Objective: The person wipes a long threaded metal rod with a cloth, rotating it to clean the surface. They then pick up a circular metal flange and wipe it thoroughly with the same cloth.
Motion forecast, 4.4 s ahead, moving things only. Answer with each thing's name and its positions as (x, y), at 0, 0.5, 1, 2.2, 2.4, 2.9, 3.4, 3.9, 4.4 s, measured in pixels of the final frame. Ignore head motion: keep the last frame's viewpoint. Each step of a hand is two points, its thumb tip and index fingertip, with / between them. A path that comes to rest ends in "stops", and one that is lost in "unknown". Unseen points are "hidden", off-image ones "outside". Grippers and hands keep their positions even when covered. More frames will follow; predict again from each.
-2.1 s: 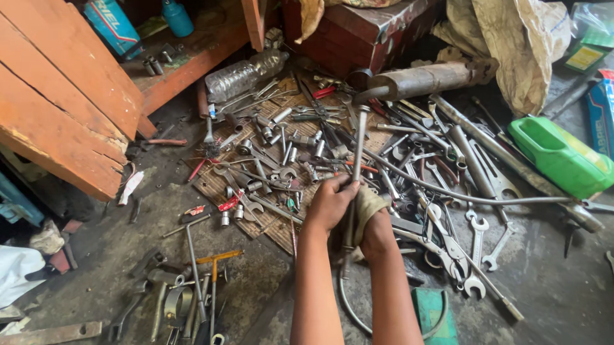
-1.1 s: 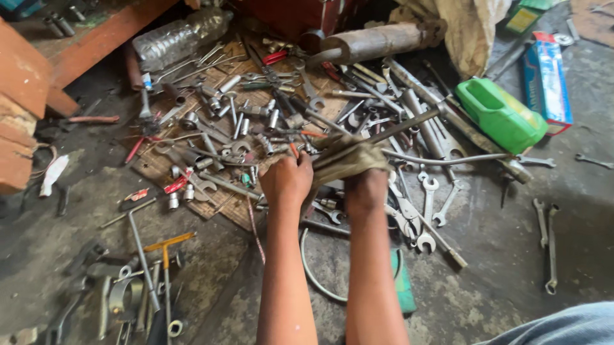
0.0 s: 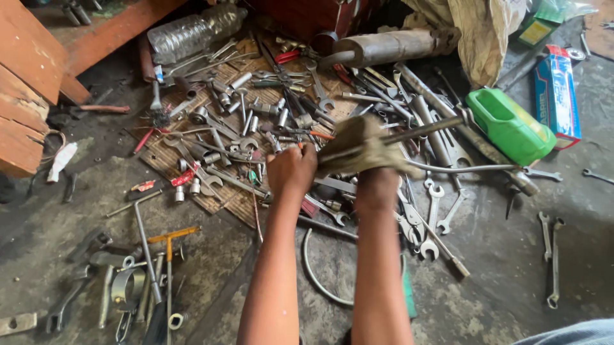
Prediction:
long threaded metal rod: (369, 145) (351, 155) (327, 166) (298, 161) (306, 165) (306, 147) (283, 164) (281, 169) (281, 162)
dirty olive cloth: (365, 149) (422, 148) (406, 154) (366, 158) (369, 166) (366, 173) (352, 173) (351, 177) (345, 168)
left hand: (307, 145)/(301, 161) (290, 156)/(288, 173) (261, 158)/(263, 175) (238, 147)/(232, 169) (254, 143)/(254, 162) (220, 139)/(233, 143) (176, 162)/(195, 160) (179, 163)/(191, 154) (167, 175)/(192, 169)
right hand: (379, 144)/(378, 136) (449, 143)/(438, 122) (422, 141)/(417, 133) (379, 146)/(371, 137) (393, 140)/(384, 134) (407, 157)/(399, 151) (360, 155)/(358, 148) (361, 158)/(359, 155) (365, 155)/(361, 146)

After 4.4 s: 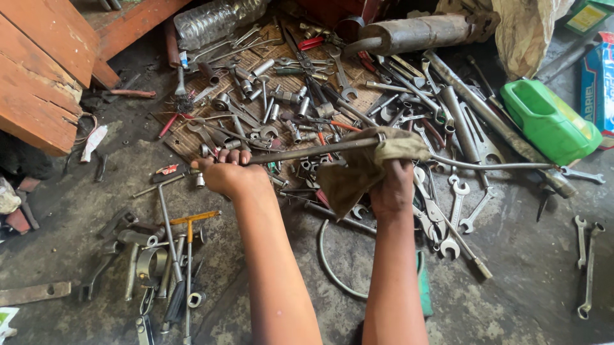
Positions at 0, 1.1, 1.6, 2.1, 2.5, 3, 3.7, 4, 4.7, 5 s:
long threaded metal rod: (302, 153) (268, 149) (284, 148) (285, 147) (287, 151) (289, 154) (298, 160) (303, 156) (287, 146) (282, 147)
dirty olive cloth: (369, 163) (341, 185) (338, 192) (336, 181) (355, 174) (358, 182) (362, 186) (367, 183) (363, 174) (359, 165)
left hand: (189, 162)/(213, 157) (154, 130)/(194, 129) (193, 117)/(230, 117) (177, 118)/(214, 111) (172, 135)/(206, 127) (177, 138)/(207, 134) (195, 141)/(223, 138) (197, 145)/(223, 141) (164, 143)/(193, 136) (158, 142)/(188, 137)
right hand: (391, 151)/(388, 140) (363, 150)/(348, 153) (359, 156)/(345, 156) (376, 150)/(356, 149) (391, 160)/(384, 137) (398, 170)/(380, 153) (395, 169)/(377, 148) (400, 172)/(384, 148) (382, 152)/(381, 143) (367, 152)/(366, 141)

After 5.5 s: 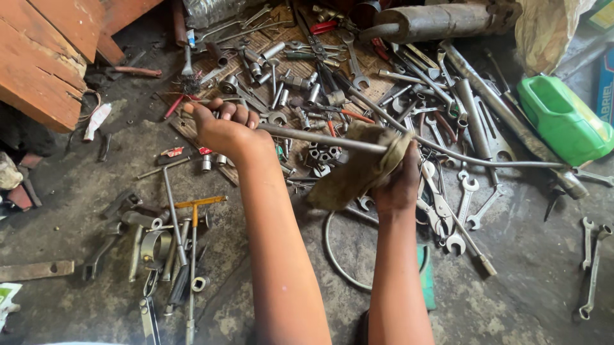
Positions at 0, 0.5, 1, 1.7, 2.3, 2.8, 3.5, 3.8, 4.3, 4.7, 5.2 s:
long threaded metal rod: (297, 134) (273, 129) (277, 134) (289, 134) (275, 138) (276, 136) (271, 128) (270, 128) (274, 121) (292, 117) (296, 133)
dirty olive cloth: (360, 168) (352, 172) (354, 173) (358, 178) (345, 178) (346, 182) (342, 178) (335, 186) (337, 182) (348, 175) (358, 171)
left hand: (182, 108)/(213, 107) (142, 96)/(184, 96) (151, 104)/(188, 103) (174, 104)/(208, 105) (153, 103)/(189, 107) (169, 87)/(206, 99) (157, 94)/(198, 103) (174, 88)/(214, 97) (174, 83)/(216, 92) (205, 72)/(240, 81) (256, 100)/(276, 125)
right hand: (414, 147)/(392, 139) (375, 155)/(369, 143) (384, 156)/(374, 145) (391, 153)/(376, 142) (373, 159)/(362, 151) (362, 169)/(353, 162) (374, 152)/(363, 142) (355, 150)/(342, 155) (358, 150)/(344, 146) (385, 147)/(381, 134) (392, 145)/(391, 130)

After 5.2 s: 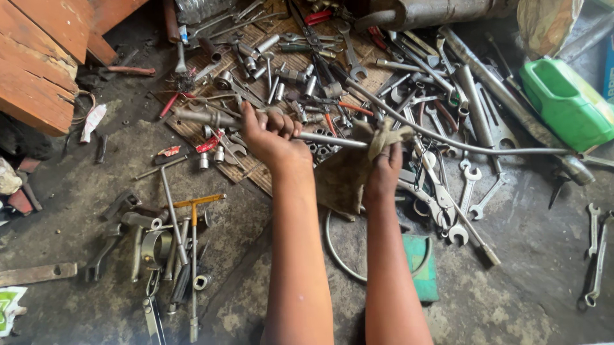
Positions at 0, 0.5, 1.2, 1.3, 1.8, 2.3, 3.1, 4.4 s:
long threaded metal rod: (286, 133) (280, 112) (269, 120) (269, 109) (266, 116) (261, 147) (282, 127) (258, 132)
dirty olive cloth: (353, 168) (338, 175) (336, 177) (338, 177) (335, 167) (330, 146) (364, 125) (378, 134)
left hand: (242, 102)/(265, 126) (244, 83)/(265, 117) (248, 93)/(262, 124) (254, 86)/(268, 117) (267, 95)/(275, 128) (222, 128)/(240, 144) (259, 102)/(267, 111) (212, 105)/(230, 132)
right hand: (386, 140)/(385, 124) (368, 146)/(362, 130) (365, 140)/(354, 137) (362, 139)/(349, 139) (357, 138)/(349, 145) (355, 120)/(341, 122) (384, 127)/(375, 128) (392, 116)/(374, 112)

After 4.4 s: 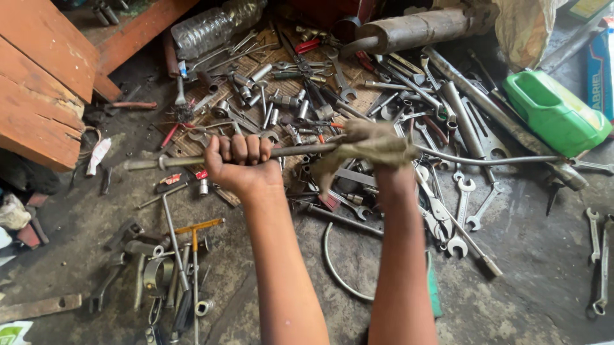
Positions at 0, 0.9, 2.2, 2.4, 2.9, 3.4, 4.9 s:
long threaded metal rod: (254, 155) (256, 155) (238, 147) (229, 137) (256, 142) (258, 142) (291, 139)
dirty olive cloth: (366, 151) (375, 164) (354, 176) (352, 174) (362, 165) (359, 171) (378, 163)
left hand: (211, 134)/(228, 157) (211, 138)/(227, 159) (207, 123)/(223, 149) (207, 105)/(221, 139) (216, 112)/(224, 134) (221, 113)/(233, 137) (250, 125)/(256, 124)
right hand: (377, 134)/(362, 131) (338, 161)/(352, 128) (363, 152)/(354, 152) (365, 144)/(355, 144) (368, 141)/(357, 140) (380, 141)/(366, 138) (392, 139)/(380, 136)

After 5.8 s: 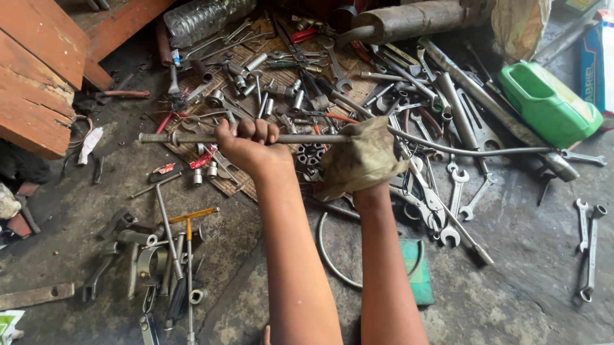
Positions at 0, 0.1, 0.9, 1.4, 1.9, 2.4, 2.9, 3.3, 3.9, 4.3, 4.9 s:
long threaded metal rod: (264, 139) (260, 137) (299, 129) (256, 115) (238, 136) (221, 138) (223, 138) (223, 137) (221, 136) (208, 134) (185, 114)
dirty olive cloth: (363, 158) (362, 158) (366, 144) (337, 178) (335, 172) (351, 159) (351, 154) (354, 156) (334, 163) (328, 159) (322, 160)
left hand: (221, 120)/(237, 136) (219, 117)/(235, 134) (264, 108)/(269, 113) (267, 115)/(277, 132) (217, 118)/(233, 138) (197, 119)/(216, 140) (198, 120)/(217, 139) (199, 118)/(218, 137) (199, 118)/(219, 137) (202, 113)/(222, 135) (202, 98)/(224, 128)
right hand: (375, 134)/(361, 130) (371, 134)/(360, 130) (365, 126)/(358, 136) (332, 149)/(329, 155) (360, 140)/(343, 145) (381, 145)/(354, 143) (393, 146)/(361, 126) (385, 140)/(356, 126) (345, 138)/(321, 137) (324, 148)/(323, 128) (318, 143)/(314, 133)

